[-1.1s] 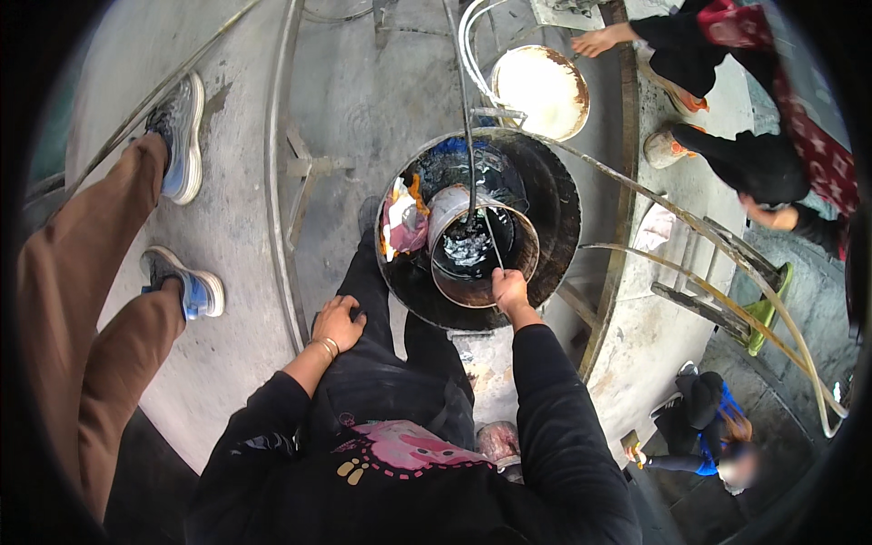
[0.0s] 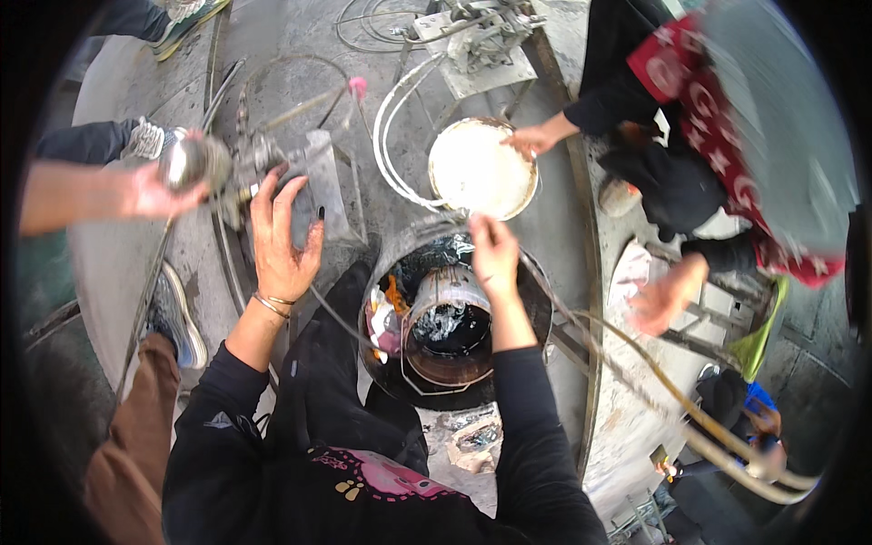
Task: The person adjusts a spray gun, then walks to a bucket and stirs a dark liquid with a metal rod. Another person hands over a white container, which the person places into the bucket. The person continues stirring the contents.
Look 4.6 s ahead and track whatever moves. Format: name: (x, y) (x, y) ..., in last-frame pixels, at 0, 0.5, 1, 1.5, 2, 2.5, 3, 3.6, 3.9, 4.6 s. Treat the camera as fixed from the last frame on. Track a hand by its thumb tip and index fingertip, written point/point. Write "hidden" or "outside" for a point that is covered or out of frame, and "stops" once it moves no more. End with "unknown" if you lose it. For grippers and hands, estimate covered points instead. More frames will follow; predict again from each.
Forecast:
white plastic bucket: (482, 170) (476, 166) (510, 156) (552, 173) (512, 290) (519, 273) (548, 293) (538, 297) (545, 306) (566, 385)
small black-stained paint pail: (448, 331) (448, 331) (448, 331) (448, 331) (448, 331) (448, 331) (448, 331) (462, 343) (465, 346) (479, 388)
left hand: (311, 227)/(298, 185) (276, 195)/(280, 150) (271, 163)/(280, 135) (286, 165)/(292, 138) (281, 162)/(286, 126) (500, 391)/(553, 343) (512, 334)/(548, 298) (569, 264)/(563, 251) (561, 285)/(553, 291) (561, 423)/(580, 431)
right hand: (472, 224)/(479, 219) (494, 151)/(509, 156) (548, 156)/(560, 163) (721, 260)/(741, 256) (651, 399)/(667, 410) (546, 372)/(565, 374) (559, 411)/(567, 405) (453, 372)/(441, 377) (470, 360)/(458, 369) (482, 405)/(474, 406)

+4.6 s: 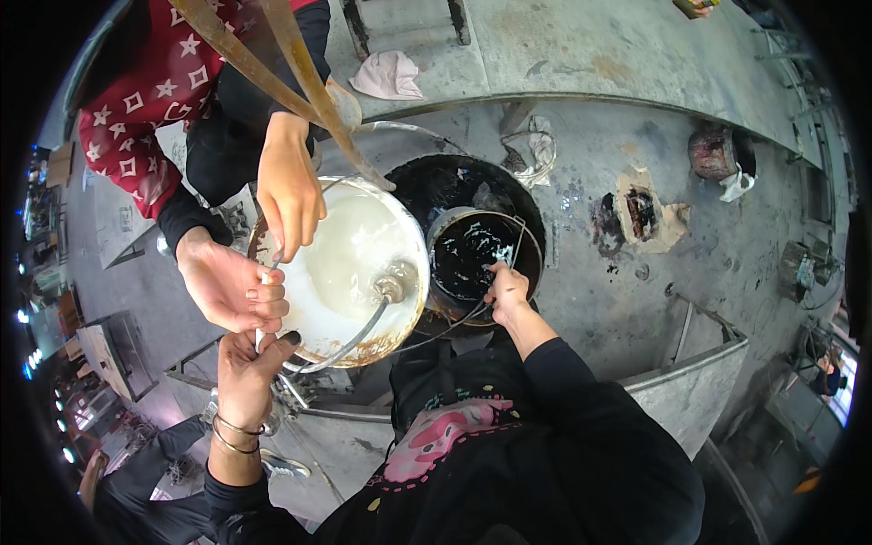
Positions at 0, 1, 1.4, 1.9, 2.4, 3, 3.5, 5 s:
white plastic bucket: (341, 272) (385, 256) (389, 265) (384, 271) (390, 255) (399, 242) (402, 234) (395, 233)
small black-stained paint pail: (484, 259) (506, 268) (509, 268) (513, 275) (514, 276) (497, 260) (495, 258) (492, 254)
left hand: (288, 342)/(278, 341) (345, 317)/(345, 293) (359, 324)/(354, 291) (352, 346)/(347, 310) (374, 311)/(371, 296) (380, 267)/(377, 266) (368, 255)/(362, 258) (417, 378)/(422, 380)
right hand: (497, 263)/(495, 272) (516, 278)/(515, 289) (521, 280)/(518, 292) (524, 291)/(520, 300) (526, 299)/(525, 310) (506, 263)/(504, 274) (508, 259)/(506, 270) (617, 360)/(621, 361)

